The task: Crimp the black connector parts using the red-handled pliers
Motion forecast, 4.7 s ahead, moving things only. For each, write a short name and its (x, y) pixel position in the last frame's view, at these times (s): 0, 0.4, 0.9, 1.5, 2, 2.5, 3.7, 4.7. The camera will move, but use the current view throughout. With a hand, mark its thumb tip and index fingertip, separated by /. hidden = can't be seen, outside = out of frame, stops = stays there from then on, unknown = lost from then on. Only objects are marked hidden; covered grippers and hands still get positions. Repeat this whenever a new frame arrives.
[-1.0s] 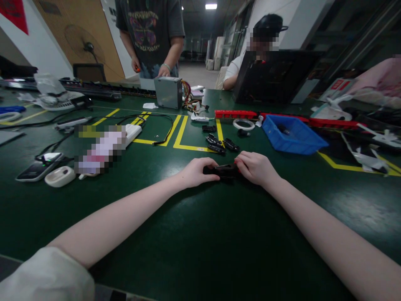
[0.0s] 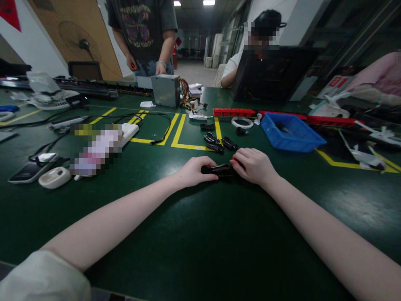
left hand: (217, 178)/(218, 171) (217, 178)/(218, 171) (218, 178)/(219, 172) (216, 171)/(219, 170) stops

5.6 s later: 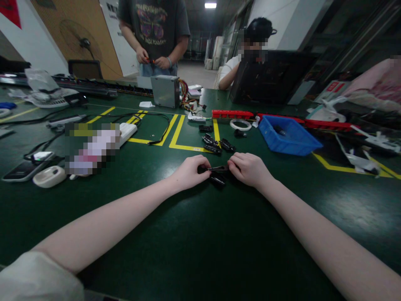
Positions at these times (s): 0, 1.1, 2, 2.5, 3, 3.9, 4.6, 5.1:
red-handled needle-nose pliers: (227, 168) (244, 175) (251, 175) (251, 177) stops
left hand: (209, 171)/(210, 172) (211, 172)/(212, 173) (214, 166)/(215, 168) (216, 167)/(217, 169) stops
right hand: (228, 162)/(231, 168) (247, 181)/(246, 161) (249, 180)/(249, 166) (250, 182)/(250, 168) (252, 181)/(252, 165) (250, 186)/(249, 169) stops

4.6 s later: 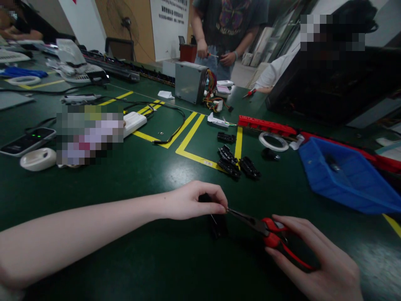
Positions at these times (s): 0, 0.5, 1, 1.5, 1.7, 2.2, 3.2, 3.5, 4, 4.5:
red-handled needle-nose pliers: (269, 232) (271, 229) (266, 229) (261, 230) (261, 229) (259, 228) (258, 228) stops
left hand: (225, 211)/(227, 211) (223, 207)/(226, 207) (205, 211)/(224, 200) (213, 219)/(221, 207) (213, 220)/(219, 209) (212, 219)/(218, 210) (216, 208)/(218, 210) (215, 210)/(218, 211) (214, 209)/(216, 209) (215, 212)/(220, 207)
right hand: (270, 243)/(273, 219) (270, 241)/(274, 218) (267, 240)/(270, 219) (263, 238)/(267, 218) (264, 237)/(267, 218) (262, 236)/(265, 217) (260, 238)/(265, 217) (260, 242)/(263, 217) (257, 241)/(260, 217) (257, 242)/(259, 219)

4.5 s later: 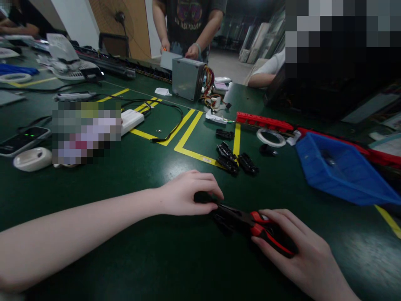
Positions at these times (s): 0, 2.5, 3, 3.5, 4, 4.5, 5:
red-handled needle-nose pliers: (256, 224) (263, 214) (265, 212) (261, 207) (259, 204) (259, 204) (257, 207)
black plastic connector part: (222, 218) (222, 220) (222, 220) (222, 220) (221, 221) (219, 206) (220, 208)
right hand: (256, 235)/(258, 213) (264, 224)/(270, 201) (271, 221)/(275, 201) (275, 227)/(260, 214) (267, 220)/(276, 190) (266, 223)/(280, 197) (261, 228)/(275, 205)

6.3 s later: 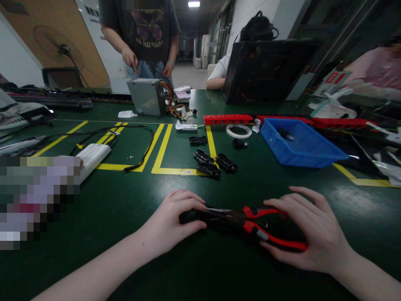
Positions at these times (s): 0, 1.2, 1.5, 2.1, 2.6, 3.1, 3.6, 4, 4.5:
left hand: (204, 222)/(209, 212) (204, 221)/(209, 210) (204, 220)/(209, 211) (204, 222)/(212, 202) (201, 219)/(208, 201) (206, 226)/(211, 204) (206, 226)/(210, 207) stops

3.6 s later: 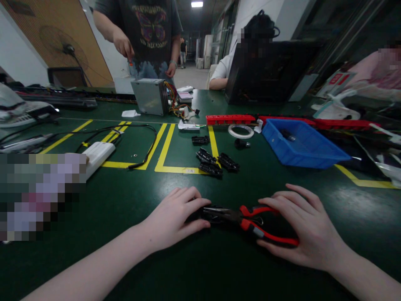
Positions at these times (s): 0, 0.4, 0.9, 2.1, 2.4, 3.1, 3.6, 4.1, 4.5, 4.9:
left hand: (208, 222)/(212, 204) (209, 221)/(211, 207) (207, 225)/(212, 206) (206, 220)/(214, 202) (204, 220)/(213, 204) (205, 219)/(216, 203) (206, 221)/(218, 203) (204, 221)/(218, 203) (203, 218)/(219, 200) (201, 216)/(217, 200)

